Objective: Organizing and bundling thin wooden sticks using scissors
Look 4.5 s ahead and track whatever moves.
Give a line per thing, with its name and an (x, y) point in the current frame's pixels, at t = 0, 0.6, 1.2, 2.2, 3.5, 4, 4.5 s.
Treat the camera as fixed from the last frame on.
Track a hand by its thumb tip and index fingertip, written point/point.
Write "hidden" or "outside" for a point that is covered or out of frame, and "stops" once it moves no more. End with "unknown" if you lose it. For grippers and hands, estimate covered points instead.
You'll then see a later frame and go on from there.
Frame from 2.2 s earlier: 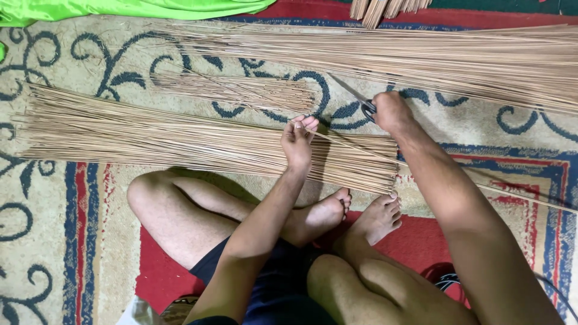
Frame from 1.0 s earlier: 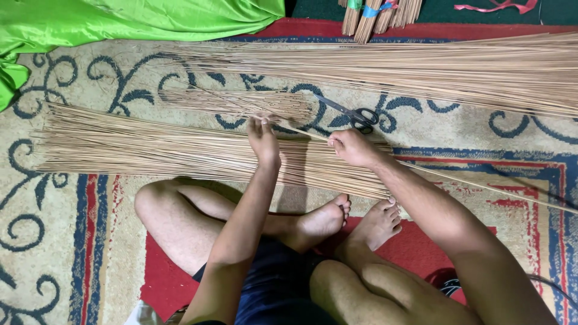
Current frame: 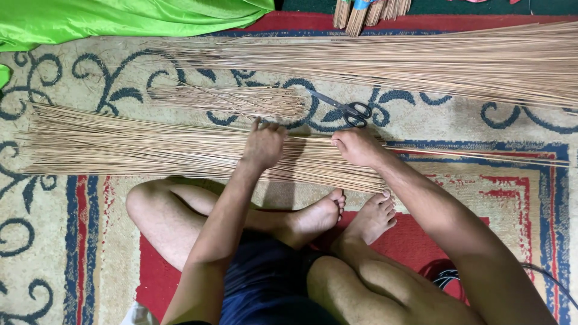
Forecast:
few thin wooden sticks: (390, 148) (354, 141) (306, 139) (227, 136) (229, 139) hidden hidden
left hand: (280, 141)/(282, 138) (264, 143)/(270, 144) (274, 148)/(281, 146) (299, 146)/(296, 144) (306, 157)/(303, 152) (306, 156)/(304, 148) (313, 156)/(310, 138)
right hand: (336, 143)/(335, 146) (345, 143)/(344, 147) (340, 145)/(338, 147) (332, 145)/(330, 146) (385, 162)/(383, 156) (394, 151)/(394, 150) (391, 156)/(391, 153)

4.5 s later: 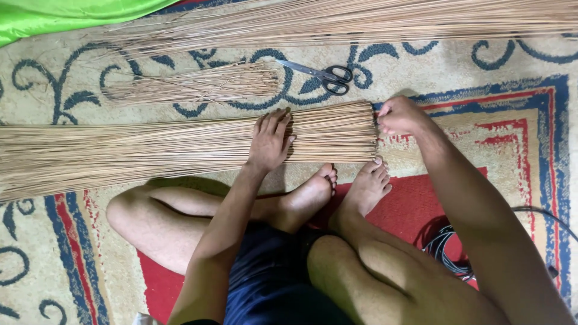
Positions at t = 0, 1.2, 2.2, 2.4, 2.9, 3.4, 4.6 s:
few long thin wooden sticks: hidden hidden (296, 31) (299, 30) (298, 33) (271, 57) (298, 117)
left hand: (296, 137)/(289, 117) (172, 36)/(170, 18) (197, 71)/(199, 67) (205, 50)/(202, 46) (210, 36)/(207, 37) (206, 73)/(205, 73) (292, 126)/(291, 121)
right hand: (379, 123)/(379, 118) (213, 39)/(213, 42) (258, 42)/(262, 41) (258, 41)/(261, 39) (254, 41)/(257, 40) (273, 66)/(271, 66) (321, 122)/(319, 120)

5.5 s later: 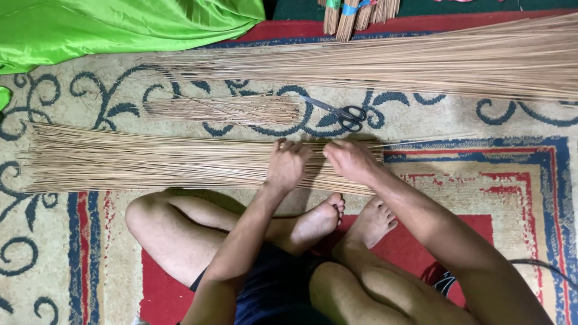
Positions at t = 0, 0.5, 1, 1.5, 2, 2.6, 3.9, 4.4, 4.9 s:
few long thin wooden sticks: (275, 152) (224, 149) (223, 148) (221, 147) (217, 149) (217, 148) (229, 147) (226, 153) (241, 155)
left hand: (309, 157)/(307, 157) (295, 156)/(292, 155) (305, 149)/(310, 148) (322, 157)/(323, 157) (316, 161)/(317, 160) (312, 151)/(316, 151) (312, 137)/(315, 137) (316, 144)/(321, 146) (323, 159)/(326, 158)
right hand: (330, 156)/(329, 158) (348, 155)/(346, 154) (386, 151)/(385, 154) (382, 159)/(382, 162) (378, 159)/(383, 162) (381, 150)/(379, 143) (393, 117)/(403, 105) (388, 121)/(393, 106) (354, 157)/(347, 157)

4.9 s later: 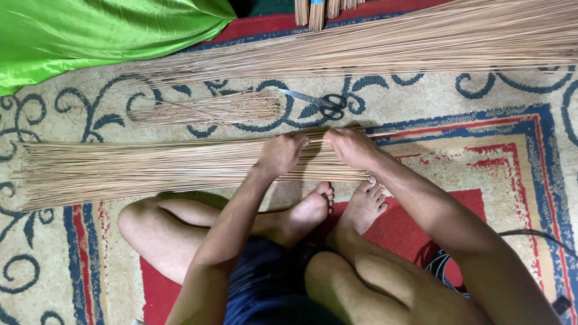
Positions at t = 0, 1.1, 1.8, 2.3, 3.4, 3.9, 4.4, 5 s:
few long thin wooden sticks: (221, 152) (253, 145) (272, 142) (311, 143) (357, 141) (376, 140) (394, 147) (380, 155)
left hand: (302, 147)/(304, 146) (281, 144)/(281, 146) (286, 146)/(287, 147) (301, 148)/(301, 149) (295, 147)/(301, 147) (285, 148)/(289, 148) (290, 148)/(293, 149) (280, 143)/(285, 144)
right hand: (333, 143)/(327, 144) (337, 143)/(338, 143) (337, 141)/(336, 143) (329, 146)/(325, 149) (321, 148)/(320, 149) (339, 144)/(340, 146) (339, 149)/(339, 153) (299, 144)/(298, 149)

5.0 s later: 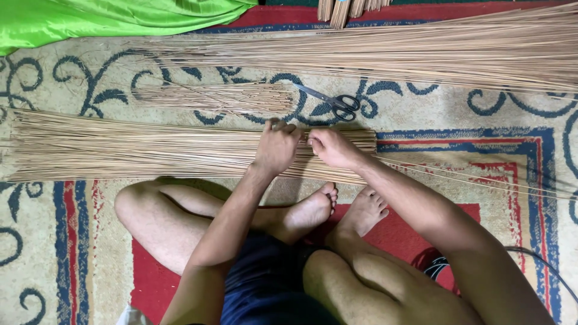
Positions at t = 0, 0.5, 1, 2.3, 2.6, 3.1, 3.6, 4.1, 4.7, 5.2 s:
black-handled scissors: (331, 100) (331, 100) (331, 100) (325, 95) (314, 104) (290, 116) (290, 116) (290, 115) (287, 116) (322, 89)
few long thin wooden sticks: (393, 162) (371, 150) (360, 150) (349, 162) (351, 162) (349, 163) (347, 162) (348, 164) (348, 164) (383, 176)
left hand: (293, 139)/(298, 140) (291, 131)/(292, 117) (279, 124)/(281, 114) (273, 127)/(277, 117) (273, 127)/(278, 116) (277, 127)/(282, 120) (279, 127)/(285, 119) (280, 128)/(285, 121) (276, 130)/(281, 121) (272, 130)/(277, 120)
right hand: (311, 142)/(310, 147) (310, 133)/(307, 140) (302, 131)/(299, 137) (322, 118)/(334, 111) (313, 126)/(328, 116) (302, 130)/(320, 120) (296, 127)/(317, 116) (295, 128)/(309, 107) (293, 125)/(300, 105) (336, 109)/(344, 106)

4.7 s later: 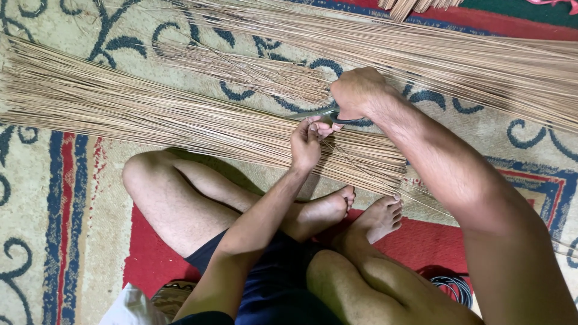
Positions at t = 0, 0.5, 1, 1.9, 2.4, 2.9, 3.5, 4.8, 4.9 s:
black-handled scissors: (329, 113) (371, 90) (375, 99) stops
few long thin wooden sticks: (384, 178) (418, 198) (431, 189) (444, 181) (448, 161) (418, 157) (349, 140) (253, 131) (235, 129)
left hand: (314, 125)/(321, 116) (309, 124)/(316, 114) (313, 121)/(320, 111) (337, 146)/(345, 137) (286, 126)/(291, 125) (325, 144)/(332, 141) (342, 149)/(344, 145) (312, 142)/(323, 140) (314, 139)/(323, 137)
right hand: (336, 125)/(347, 104) (383, 116)/(392, 114) (358, 128)/(357, 132) (357, 145)/(354, 151) (393, 148)/(388, 150) (371, 150)/(365, 149) (368, 151)/(358, 148) (396, 152)/(391, 152) (408, 150)/(402, 151)

